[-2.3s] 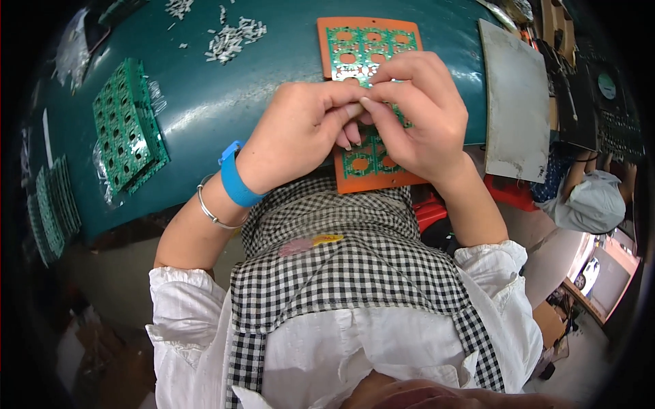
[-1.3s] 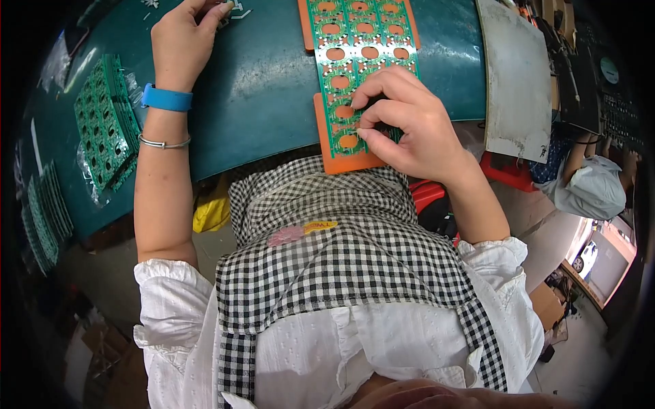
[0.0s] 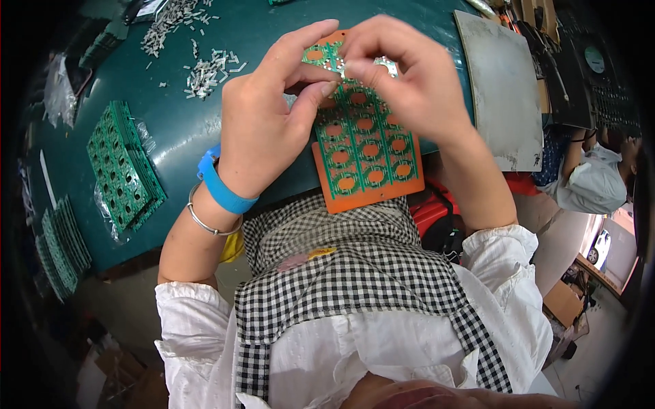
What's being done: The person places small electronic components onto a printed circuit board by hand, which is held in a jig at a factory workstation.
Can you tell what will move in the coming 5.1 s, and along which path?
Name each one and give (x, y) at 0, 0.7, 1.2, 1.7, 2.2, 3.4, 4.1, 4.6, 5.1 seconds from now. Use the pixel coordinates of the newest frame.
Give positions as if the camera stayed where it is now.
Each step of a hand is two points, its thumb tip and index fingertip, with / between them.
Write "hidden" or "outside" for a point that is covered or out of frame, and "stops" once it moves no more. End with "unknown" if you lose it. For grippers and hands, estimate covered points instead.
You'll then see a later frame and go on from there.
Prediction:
small white electronic component: (343, 74) (358, 44) hidden hidden hidden hidden hidden hidden hidden
small white electronic component: hidden hidden hidden (332, 74) (363, 65) hidden hidden hidden hidden
small white electronic component: hidden hidden hidden hidden hidden hidden (317, 70) (371, 80) (369, 86)
left hand: (324, 85)/(336, 28) (296, 77)/(297, 62) (296, 74)/(296, 63) (318, 81)/(327, 77) (237, 73)/(227, 70) (281, 60)/(292, 57) (299, 69)/(317, 72) (287, 67)/(299, 48) (290, 65)/(308, 56)
right hand: (353, 71)/(358, 64) (365, 44)/(371, 44) (355, 53)/(361, 43) (338, 84)/(338, 73) (370, 65)/(375, 63) (365, 63)/(368, 59) (319, 74)/(323, 59) (378, 84)/(387, 80) (376, 87)/(384, 82)

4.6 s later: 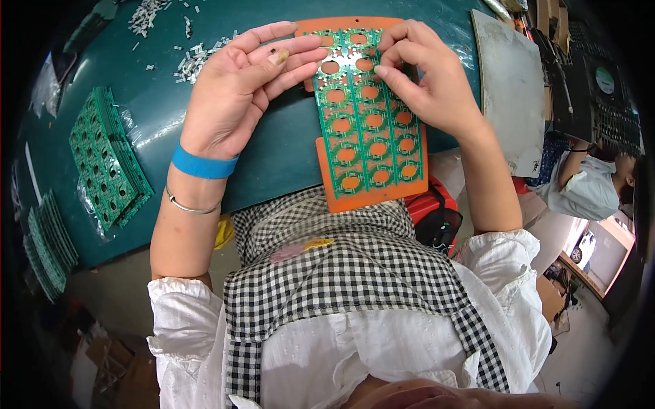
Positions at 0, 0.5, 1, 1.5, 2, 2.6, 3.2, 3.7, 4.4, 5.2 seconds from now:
left hand: (284, 49)/(298, 27) (287, 47)/(308, 37) (307, 61)/(324, 45) (318, 71)/(331, 54) (339, 97)/(355, 46) (241, 44)/(230, 42) (250, 35)/(256, 20) (321, 76)/(324, 38) (242, 44)/(255, 33) (266, 44)/(273, 33)
right hand: (383, 72)/(392, 69) (380, 74)/(389, 70) (380, 75)/(388, 71) (370, 78)/(375, 72) (354, 104)/(355, 92) (378, 98)/(387, 96) (371, 98)/(380, 91) (368, 89)/(369, 72) (378, 126)/(377, 121) (399, 122)/(398, 120)

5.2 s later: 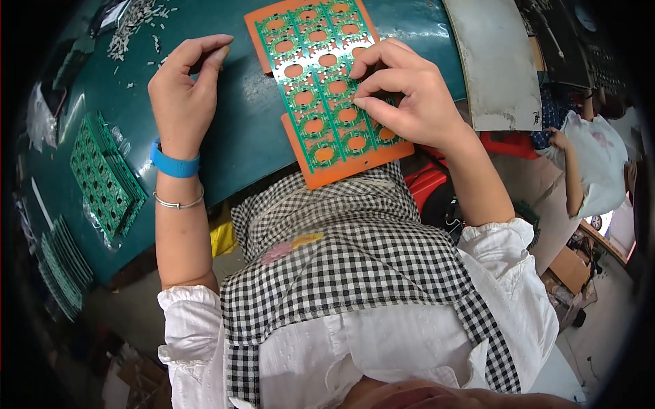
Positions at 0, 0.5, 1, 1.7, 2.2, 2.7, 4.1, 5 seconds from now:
left hand: (222, 49)/(227, 38) (226, 50)/(232, 39) (228, 50)/(234, 38) (232, 49)/(238, 37) (231, 52)/(237, 39) (230, 50)/(236, 38) (321, 118)/(320, 71) (191, 79)/(183, 79)
right hand: (371, 99)/(369, 96) (371, 99)/(370, 97) (357, 107)/(355, 100) (362, 97)/(365, 95) (362, 96)/(365, 93) (363, 97)/(363, 92) (346, 115)/(338, 109) (372, 112)/(373, 110)

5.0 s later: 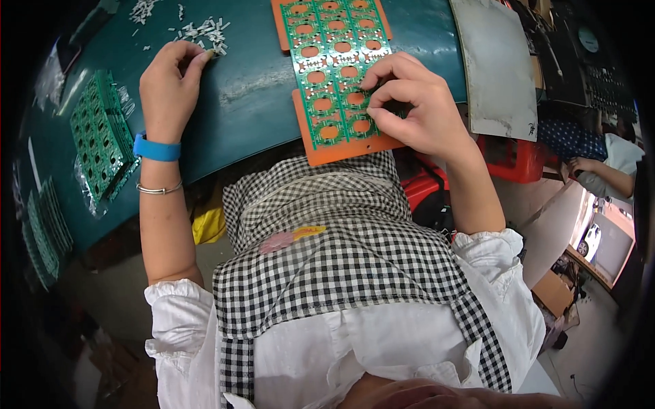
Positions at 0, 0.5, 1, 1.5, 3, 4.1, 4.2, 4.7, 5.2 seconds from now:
left hand: (208, 53)/(200, 53) (209, 57)/(200, 47) (218, 55)/(210, 50) (228, 29)/(234, 16) (223, 44)/(216, 42) (237, 32)/(237, 24) (251, 29)/(253, 20) (317, 39)/(315, 33) (239, 58)/(227, 54)
right hand: (380, 106)/(382, 105) (379, 110)/(378, 107) (371, 116)/(369, 112) (388, 69)/(387, 60) (370, 5)/(376, 5) (368, 10)/(375, 6) (373, 11)/(375, 3) (346, 52)/(347, 41) (382, 23)/(386, 23)

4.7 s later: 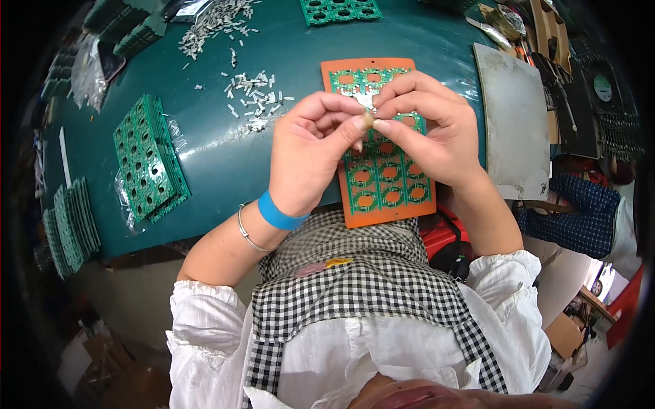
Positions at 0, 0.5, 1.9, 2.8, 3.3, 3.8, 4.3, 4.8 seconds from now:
small white electronic component: hidden hidden hidden (404, 107) (392, 121) (406, 108) (401, 116) (417, 105)
left hand: (359, 112)/(357, 103) (284, 106)/(273, 101) (298, 101)/(297, 102) (360, 118)/(360, 104) (384, 132)/(386, 121) (387, 119)/(387, 109) (400, 129)/(398, 118) (350, 116)/(355, 108)
right hand: (383, 125)/(385, 116) (413, 84)/(416, 84) (410, 106)/(409, 95) (408, 110)/(412, 106) (397, 121)/(395, 118) (416, 105)/(410, 103) (408, 119)/(407, 120) (423, 106)/(425, 105)

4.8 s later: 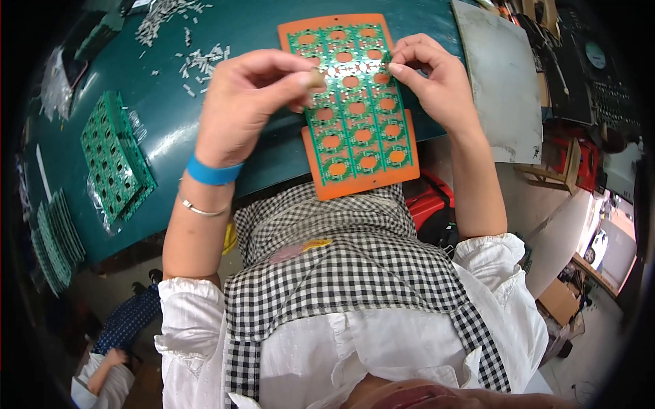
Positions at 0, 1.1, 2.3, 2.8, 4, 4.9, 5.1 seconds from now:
left hand: (310, 77)/(316, 69) (293, 70)/(297, 67) (233, 76)/(223, 74) (243, 79)/(233, 76) unknown
right hand: (395, 64)/(398, 63) (389, 62)/(394, 57) (407, 93)/(409, 92) (399, 91)/(403, 87) (394, 85)/(397, 83) (390, 90)/(391, 81) (386, 92)/(387, 82)

